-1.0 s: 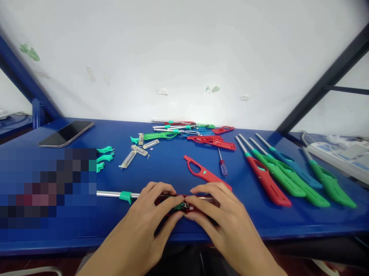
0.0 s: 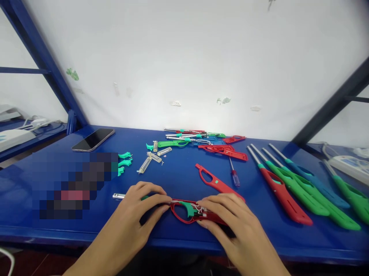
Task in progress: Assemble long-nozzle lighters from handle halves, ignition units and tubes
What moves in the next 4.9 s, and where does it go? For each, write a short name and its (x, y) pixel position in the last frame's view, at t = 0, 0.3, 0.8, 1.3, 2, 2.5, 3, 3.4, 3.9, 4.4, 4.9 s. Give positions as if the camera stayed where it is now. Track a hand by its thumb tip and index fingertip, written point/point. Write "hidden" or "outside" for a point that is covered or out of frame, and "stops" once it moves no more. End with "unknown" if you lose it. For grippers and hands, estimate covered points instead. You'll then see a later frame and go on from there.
red long-nozzle lighter body: (182, 209) (182, 207) (180, 208) (180, 207) (180, 207) (180, 207) (180, 207) (180, 207) (180, 207) (180, 207) (173, 205)
red handle cover half: (216, 181) (216, 181) (216, 181) (216, 181) (216, 181) (216, 181) (207, 189) (210, 183) (215, 175) (248, 181) (196, 206)
left hand: (167, 202)/(172, 201) (164, 200)/(171, 195) (157, 197)/(162, 177) (171, 217)/(152, 167) (164, 205)/(161, 176) (160, 200)/(161, 177) (160, 203)/(162, 178) (157, 204)/(161, 181) (159, 206)/(162, 182) (158, 203)/(161, 182) (156, 208)/(164, 185)
right hand: (201, 219)/(196, 206) (204, 218)/(200, 204) (213, 207)/(211, 197) (178, 154)/(174, 150) (163, 146)/(161, 138) (174, 134)/(173, 127) (215, 192)/(218, 191) (215, 186)/(215, 184) (224, 174)/(222, 176) (253, 171)/(228, 183) (195, 215)/(194, 201)

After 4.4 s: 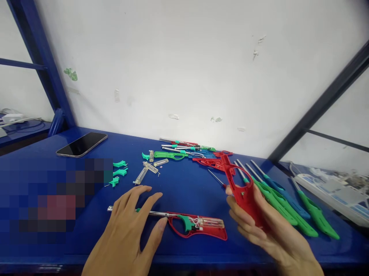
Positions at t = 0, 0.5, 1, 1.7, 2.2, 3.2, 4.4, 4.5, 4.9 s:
red long-nozzle lighter body: (178, 220) (172, 219) (174, 220) (174, 219) (173, 221) (180, 220) (205, 192) (198, 199) (185, 200)
red handle cover half: (245, 195) (196, 219) (193, 224) (194, 223) (194, 224) (203, 221) (231, 214) (232, 216) (222, 215)
left hand: (157, 217)/(161, 194) (155, 222)/(164, 198) (161, 216)/(170, 206) (161, 216)/(169, 207) (162, 216)/(171, 213) (171, 221)/(184, 209) (197, 195)/(198, 193) (203, 193)/(202, 191) (187, 192)/(186, 188)
right hand: (246, 186)/(225, 196) (194, 228)/(192, 214) (191, 233)/(189, 218) (190, 232)/(187, 215) (192, 229)/(186, 214) (197, 227)/(194, 216) (221, 210)/(208, 206) (216, 212)/(204, 210) (210, 217)/(203, 232)

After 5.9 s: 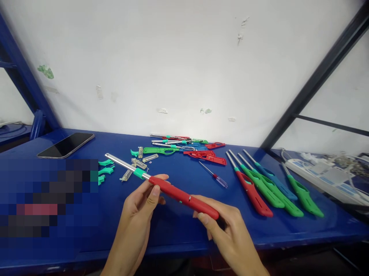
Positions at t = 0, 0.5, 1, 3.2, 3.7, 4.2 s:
red long-nozzle lighter body: (168, 189) (183, 199) (181, 200) (178, 198) stops
red handle cover half: (186, 199) (198, 216) (197, 214) (192, 213) (193, 214) (195, 215)
left hand: (162, 182)/(165, 176) (181, 194)/(182, 183) (162, 182)/(164, 178) (173, 186)/(175, 184) (172, 186)/(174, 184) (163, 183)/(167, 180)
right hand: (197, 211)/(187, 201) (189, 224)/(185, 203) (193, 224)/(189, 195) unknown

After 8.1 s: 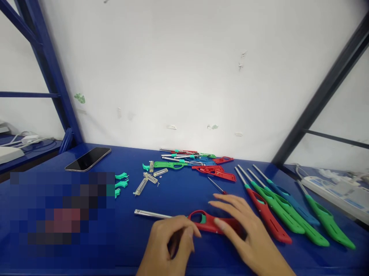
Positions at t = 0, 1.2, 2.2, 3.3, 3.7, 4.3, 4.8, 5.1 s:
red handle cover half: (212, 224) (244, 228) stops
small screwdriver with purple handle: (221, 190) (245, 206) (293, 217) (289, 219) stops
left hand: (192, 223)/(199, 241) (155, 178)/(154, 183) (233, 208)/(236, 212) (237, 216)/(246, 221) (235, 215)/(246, 219) (236, 216)/(248, 221) stops
right hand: (217, 219)/(209, 204) (256, 206)/(249, 200) (320, 212)/(302, 211) (313, 210)/(297, 211) (313, 209)/(297, 210) (307, 207)/(293, 207) (305, 206)/(291, 207) (308, 208)/(294, 209)

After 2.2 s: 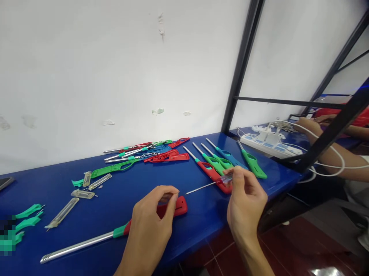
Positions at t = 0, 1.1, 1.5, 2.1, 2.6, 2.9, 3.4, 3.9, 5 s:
left hand: (174, 194)/(179, 195) (179, 199)/(188, 200) (177, 199)/(188, 198) (178, 200)/(189, 200) (177, 200)/(188, 200) (179, 201)/(189, 199) (176, 200)/(183, 195) (177, 200)/(183, 198) (177, 201)/(183, 199)
right hand: (237, 167)/(229, 170) (233, 167)/(226, 171) (233, 167)/(227, 171) (229, 167)/(224, 170) (229, 166)/(223, 170) (230, 167)/(224, 172) (231, 168)/(224, 172) (231, 168)/(224, 171) (234, 170)/(224, 174)

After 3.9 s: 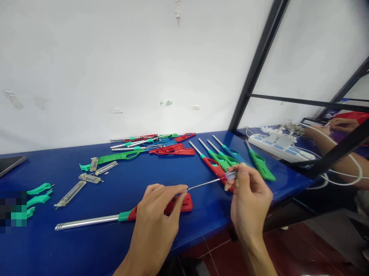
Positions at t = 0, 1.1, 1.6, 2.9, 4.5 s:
small screwdriver with purple handle: (220, 179) (219, 181) (220, 183) (197, 186) (156, 187)
left hand: (182, 192)/(189, 191) (182, 193)/(188, 192) (182, 193)/(189, 194) (183, 197)/(196, 189) (153, 204)/(162, 202)
right hand: (242, 165)/(233, 168) (244, 168)/(233, 171) (247, 169)/(233, 169) (198, 170)/(190, 169) (140, 177)/(145, 164)

